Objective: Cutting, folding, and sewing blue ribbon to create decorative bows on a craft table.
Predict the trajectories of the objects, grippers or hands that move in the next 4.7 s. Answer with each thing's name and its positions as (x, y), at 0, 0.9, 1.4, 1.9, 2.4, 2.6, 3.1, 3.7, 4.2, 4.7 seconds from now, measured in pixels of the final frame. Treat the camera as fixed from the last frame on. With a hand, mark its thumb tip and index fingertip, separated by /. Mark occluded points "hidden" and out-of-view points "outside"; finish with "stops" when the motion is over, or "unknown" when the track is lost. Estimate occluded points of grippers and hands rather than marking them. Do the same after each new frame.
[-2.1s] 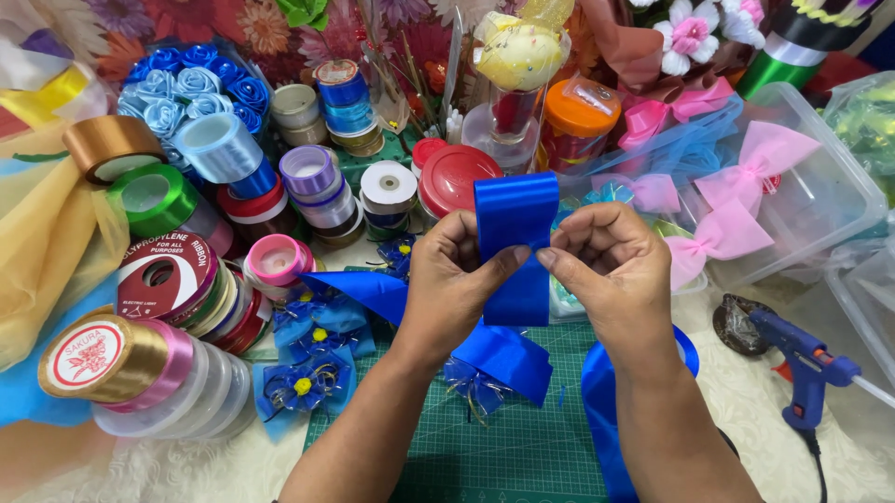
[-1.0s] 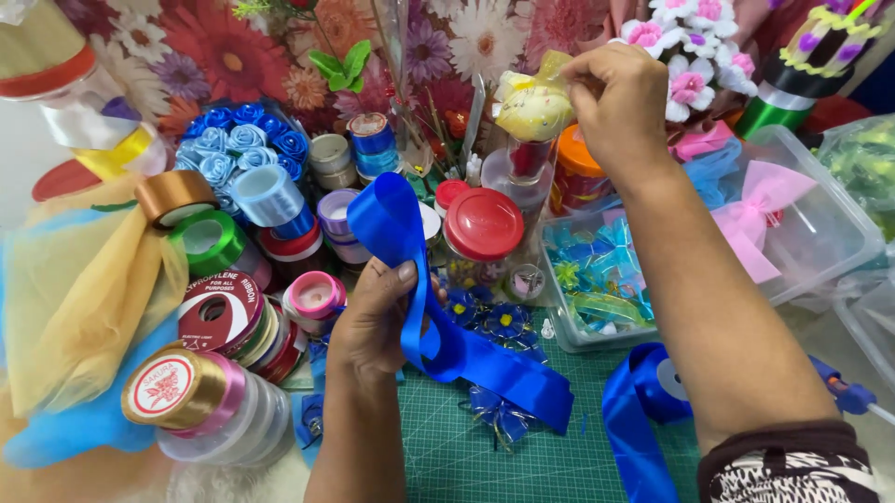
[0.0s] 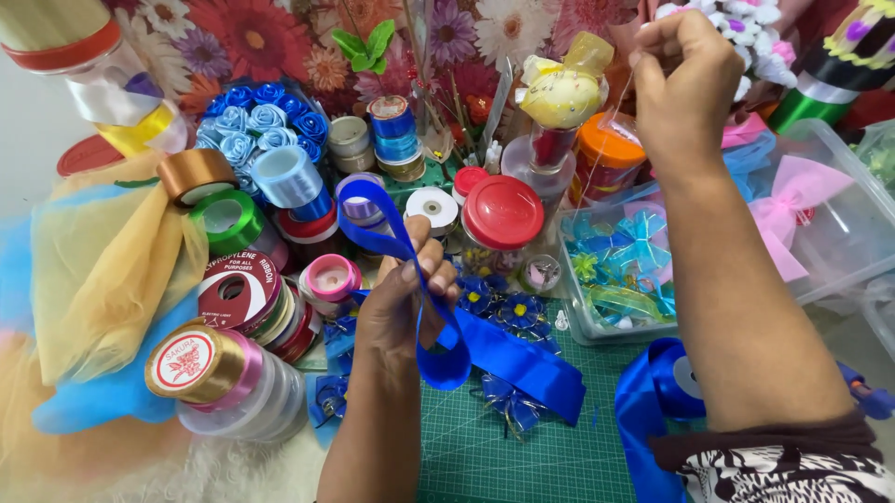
looped blue satin ribbon: (413, 272) (526, 304) (535, 279) (550, 290) (554, 297) (554, 295) (557, 297) stops
sewing needle with white thread: (631, 77) (566, 271) (591, 273) (588, 312) (586, 313) (586, 313) (588, 314) stops
left hand: (413, 269)/(411, 252) (549, 302)/(537, 285) (554, 284)/(540, 244) (565, 300)/(554, 244) (568, 304)/(567, 277) (567, 302)/(566, 276) (572, 306)/(569, 276) (575, 308)/(562, 249) (575, 308)/(553, 248) (572, 310)/(536, 249)
right hand: (642, 52)/(639, 44) (575, 266)/(592, 256) (607, 276)/(601, 268) (598, 324)/(590, 309) (603, 329)/(595, 314) (601, 328)/(593, 312) (605, 328)/(596, 314) (611, 330)/(605, 318) (613, 331)/(600, 318) (611, 332)/(596, 320)

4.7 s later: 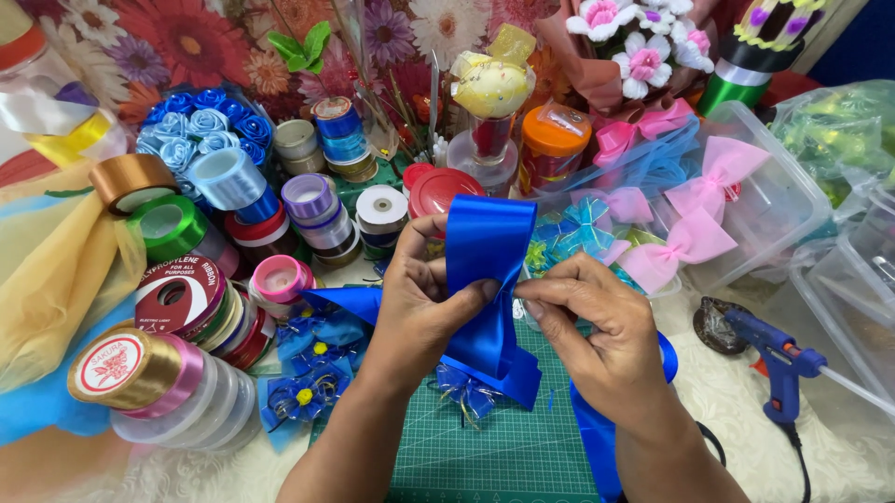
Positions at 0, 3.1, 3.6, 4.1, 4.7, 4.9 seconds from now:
looped blue satin ribbon: (487, 274) (183, 216) (175, 218) (201, 215) (449, 258) (459, 263)
sewing needle with white thread: (510, 289) hidden hidden (526, 316) (488, 287) (490, 282)
left hand: (494, 284)/(461, 229) (196, 225)/(193, 227) (178, 229)/(186, 229) (211, 228)/(220, 187) (452, 266)/(464, 231) (466, 271)/(478, 232)

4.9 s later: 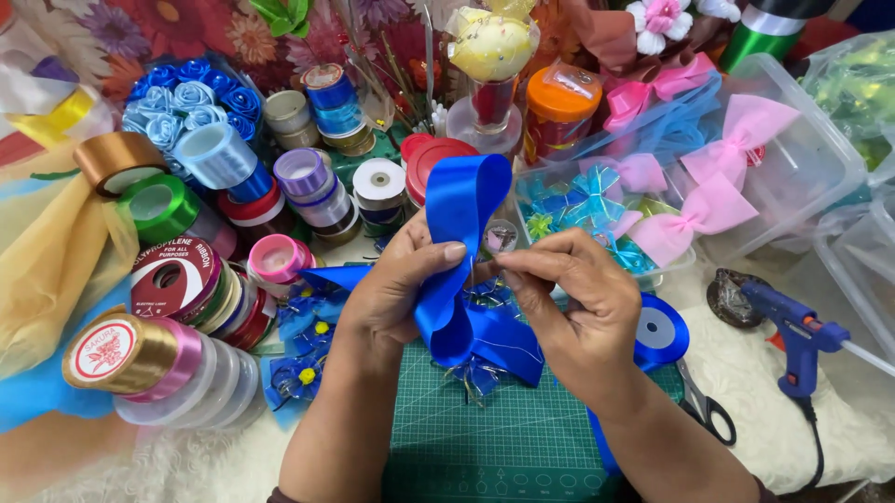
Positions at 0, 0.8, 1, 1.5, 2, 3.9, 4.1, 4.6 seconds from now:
looped blue satin ribbon: (456, 240) (473, 249) (474, 249) (480, 248) (480, 247) (365, 206) (442, 218) (461, 239)
left hand: (463, 249)/(476, 206) (480, 257)/(490, 201) (481, 258)/(486, 205) (483, 256)/(460, 189) (483, 255)/(440, 185) (373, 210)/(321, 158) (446, 227)/(401, 166) (464, 248)/(427, 176)

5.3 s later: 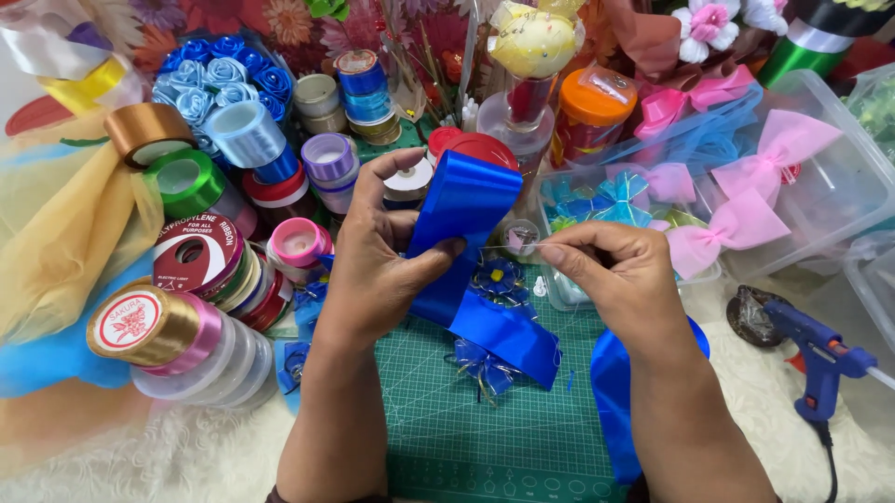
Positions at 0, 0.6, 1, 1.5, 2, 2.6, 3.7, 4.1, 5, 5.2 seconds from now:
looped blue satin ribbon: (459, 235) (456, 230) (457, 228) (493, 235) (501, 240) (502, 246) (509, 244) stops
sewing needle with white thread: (517, 246) (546, 233) (524, 254) (525, 248) (527, 262) (523, 266) (530, 263) (526, 264) hidden hidden
left hand: (462, 245)/(424, 163) (459, 242)/(423, 159) (462, 237)/(419, 159) (496, 246)/(460, 169) (503, 253)/(477, 170) (506, 262)/(481, 172) (501, 258)/(482, 169) (508, 259)/(482, 169) (506, 254)/(476, 154) (505, 250)/(472, 149)
right hand: (546, 251)/(543, 246) (592, 226)/(597, 237) (580, 247)/(580, 230) (548, 254)/(531, 247) (533, 272)/(527, 260) (532, 273)/(523, 263) (531, 273)/(535, 273) (530, 271)/(532, 271) (528, 265)/(539, 278) (529, 267)/(544, 280)

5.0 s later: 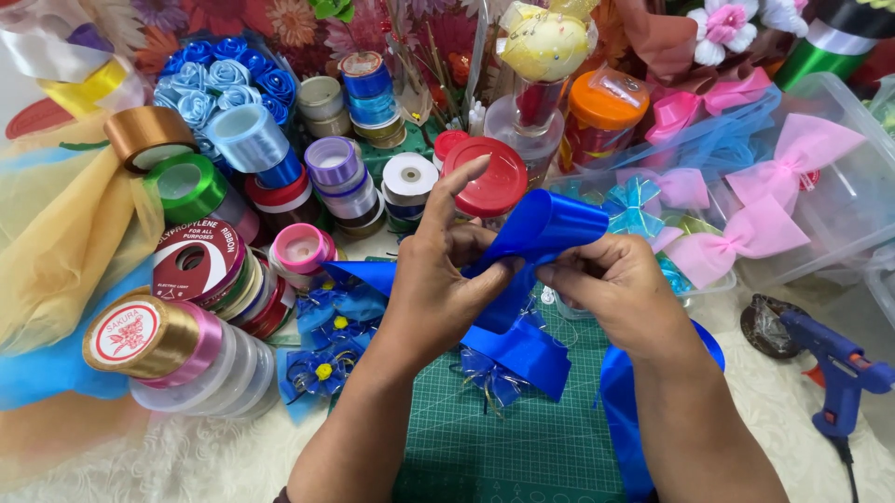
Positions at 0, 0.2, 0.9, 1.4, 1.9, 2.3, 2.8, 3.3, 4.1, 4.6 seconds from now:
right hand: (538, 273)/(550, 287) (539, 276)/(555, 289) (536, 285)/(536, 276) (540, 280)/(570, 295) (545, 271)/(567, 286) (544, 270)/(553, 285) (544, 276)/(538, 262) (541, 274)/(538, 256) (538, 268)/(540, 263) (536, 270)/(533, 256)

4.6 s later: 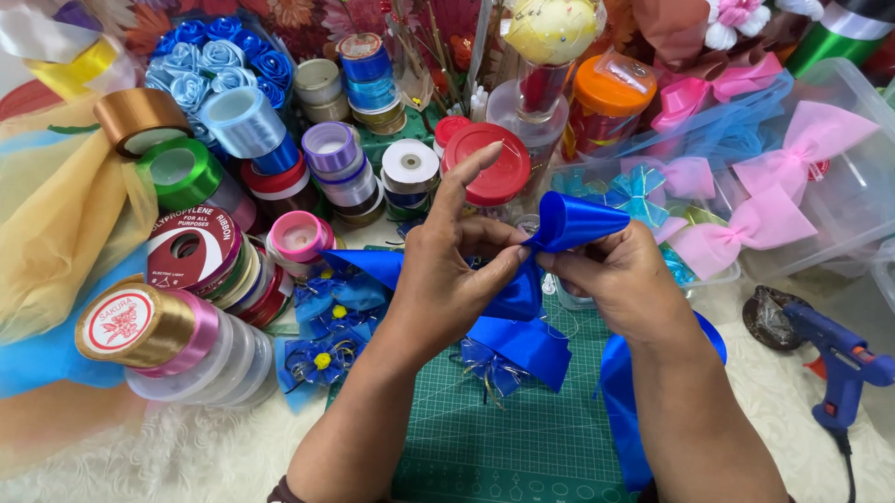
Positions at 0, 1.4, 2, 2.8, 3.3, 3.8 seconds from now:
right hand: (539, 261)/(536, 246) (544, 255)/(566, 257) (543, 260)/(566, 263) (545, 259)/(570, 260) (551, 252)/(570, 256) (553, 248)/(593, 264)

